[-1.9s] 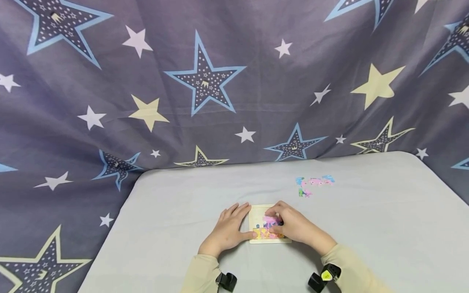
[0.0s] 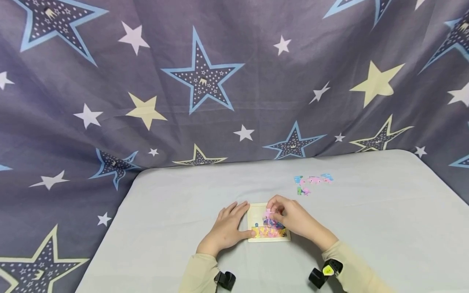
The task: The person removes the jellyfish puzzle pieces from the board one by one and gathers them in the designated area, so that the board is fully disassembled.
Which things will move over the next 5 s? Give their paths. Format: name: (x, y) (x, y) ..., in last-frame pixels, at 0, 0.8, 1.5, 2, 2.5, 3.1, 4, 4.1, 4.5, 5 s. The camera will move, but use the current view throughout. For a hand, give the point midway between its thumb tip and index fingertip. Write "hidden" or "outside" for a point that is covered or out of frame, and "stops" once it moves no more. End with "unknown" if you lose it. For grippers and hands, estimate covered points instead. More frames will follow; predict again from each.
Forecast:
pink and purple puzzle piece: (270, 217) (291, 201) (312, 189) (317, 188) stops
right hand: (264, 212) (285, 195) (309, 182) (314, 184) (316, 184) (314, 182) (280, 206) (277, 211) (271, 220) (272, 220)

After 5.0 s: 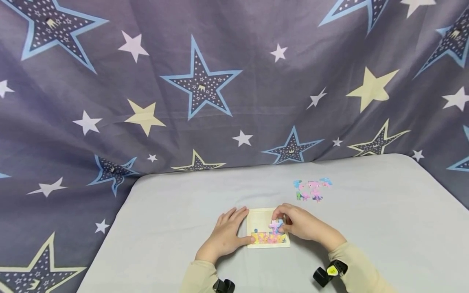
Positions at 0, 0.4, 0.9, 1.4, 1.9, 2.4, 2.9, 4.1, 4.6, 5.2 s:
pink and blue puzzle piece: (277, 225) (277, 225) (278, 225) (282, 216) (301, 204) (317, 193) (333, 189) hidden (332, 193) (332, 193)
right hand: (271, 224) (269, 224) (273, 226) (276, 218) (296, 204) (312, 193) (328, 186) (312, 188) (282, 203) (262, 220)

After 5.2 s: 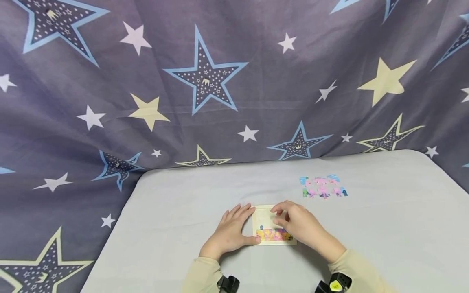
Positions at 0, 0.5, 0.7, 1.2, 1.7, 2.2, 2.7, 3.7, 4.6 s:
yellow puzzle piece with blue tab: (262, 234) (262, 234) (262, 234) (262, 234) (262, 233) (262, 233) (263, 234) (290, 213) (316, 205)
right hand: (268, 217) (260, 227) (259, 230) (259, 230) (260, 230) (258, 229) (260, 228) (285, 205) (310, 197)

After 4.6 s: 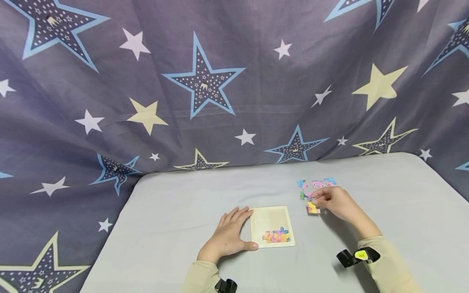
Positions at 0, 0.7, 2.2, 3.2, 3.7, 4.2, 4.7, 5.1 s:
orange and pink puzzle piece: (272, 237) (272, 237) (270, 236) (271, 235) (271, 235) (269, 234) (282, 226) (299, 217)
right hand: (307, 199) (303, 202) (267, 232) (266, 234) (266, 233) (264, 232) (277, 221) (293, 212)

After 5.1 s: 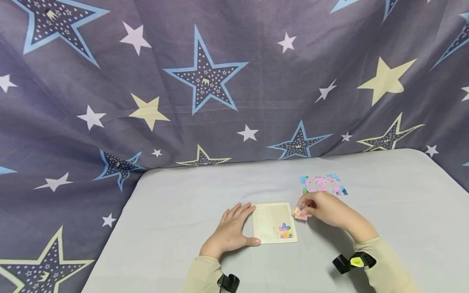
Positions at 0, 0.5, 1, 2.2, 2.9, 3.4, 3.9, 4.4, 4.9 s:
orange and pink puzzle piece: (301, 214) (316, 206) (329, 205) hidden (330, 206) stops
multicolored corner puzzle piece: (286, 231) (286, 231) (286, 231) (286, 231) (285, 231) (285, 231) (286, 230) (287, 228) (303, 211)
right hand: (295, 209) (311, 203) (322, 201) (295, 205) (279, 229) (280, 230) (281, 230) (280, 224) (293, 207)

